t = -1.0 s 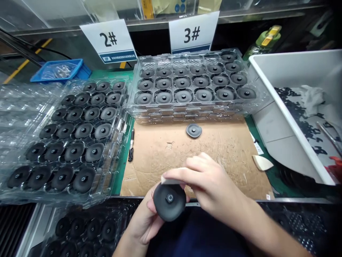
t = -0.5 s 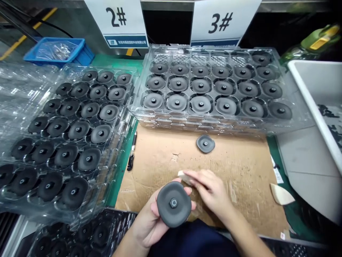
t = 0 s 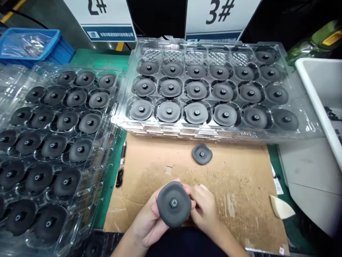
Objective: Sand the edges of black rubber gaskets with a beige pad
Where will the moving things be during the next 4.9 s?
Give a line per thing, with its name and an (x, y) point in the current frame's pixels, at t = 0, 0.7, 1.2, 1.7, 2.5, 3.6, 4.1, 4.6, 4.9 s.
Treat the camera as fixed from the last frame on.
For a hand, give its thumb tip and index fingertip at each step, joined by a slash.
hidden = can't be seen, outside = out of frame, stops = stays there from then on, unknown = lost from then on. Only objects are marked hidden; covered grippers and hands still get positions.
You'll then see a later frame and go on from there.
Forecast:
black rubber gasket: (174, 204) (188, 230) outside outside outside hidden outside outside outside
beige sanding pad: (177, 204) (175, 232) outside outside (174, 198) stops
left hand: (158, 207)/(178, 183) (179, 247)/(182, 200) outside outside outside unknown
right hand: (188, 198)/(179, 187) outside outside unknown

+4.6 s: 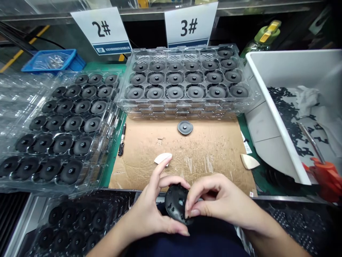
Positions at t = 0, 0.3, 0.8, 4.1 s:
black rubber gasket: (178, 204) (180, 199) (177, 183) hidden
empty clear plastic tray: (19, 114) (19, 114) (19, 114) outside
left hand: (188, 243)/(169, 159) (189, 234)/(172, 159) (186, 211)/(170, 154) outside
right hand: (190, 216)/(187, 213) (192, 209)/(193, 205) (188, 187)/(188, 185) (41, 183)/(54, 176)

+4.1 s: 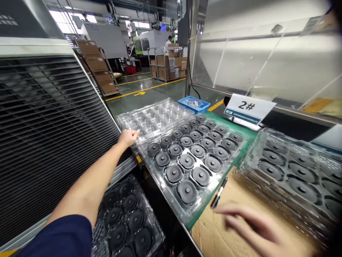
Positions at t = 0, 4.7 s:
empty clear plastic tray: (156, 119) (192, 154)
left hand: (140, 136)/(139, 133) (168, 172)/(149, 162)
right hand: (224, 214)/(214, 206) (208, 183)/(206, 187)

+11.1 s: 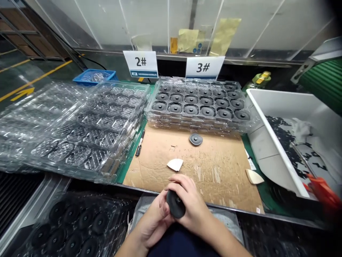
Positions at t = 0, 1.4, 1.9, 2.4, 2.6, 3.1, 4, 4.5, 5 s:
black rubber gasket: (176, 203) (161, 167) (183, 173) (189, 185) (194, 176) (184, 170) (173, 174) (181, 174) (186, 187)
beige sanding pad: (175, 164) (159, 167) (195, 165) (184, 165) (204, 166) (198, 164) (174, 183) (193, 173) (178, 167)
left hand: (170, 203)/(177, 187) (160, 168)/(162, 156) (174, 176)/(178, 160) (188, 177)/(196, 185) (183, 173)/(191, 161) (174, 168)/(180, 158) (170, 175)/(172, 161) (176, 176)/(179, 160) (184, 173)/(191, 171)
right hand: (169, 206)/(165, 191) (166, 172)/(157, 160) (202, 176)/(191, 164) (203, 174)/(188, 173) (205, 163)/(199, 155) (200, 170)/(196, 162) (179, 183)/(168, 175) (204, 180)/(193, 169) (197, 171)/(182, 170)

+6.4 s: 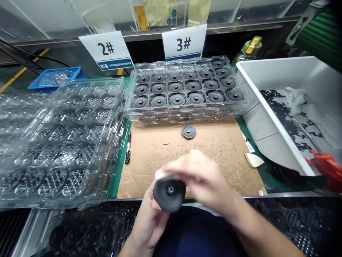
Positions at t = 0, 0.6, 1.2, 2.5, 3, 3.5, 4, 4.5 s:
black rubber gasket: (169, 192) (168, 187) (169, 189) (169, 205) (157, 188) (160, 187) (169, 185) (184, 164)
beige sanding pad: (162, 174) (157, 178) (176, 174) (169, 184) (176, 178) (160, 204) (185, 187) (200, 154)
left hand: (156, 200)/(165, 172) (166, 191)/(168, 169) (163, 198)/(161, 171) (159, 205)/(169, 187) (140, 194)/(155, 170) (158, 189)/(161, 170) (163, 194)/(168, 165) (176, 164)/(184, 151)
right hand: (180, 178)/(165, 178) (181, 193)/(167, 172) (189, 188)/(175, 178) (175, 191)/(159, 195) (186, 174)/(176, 174) (162, 203)/(146, 197) (195, 189)/(180, 182) (203, 155)/(197, 148)

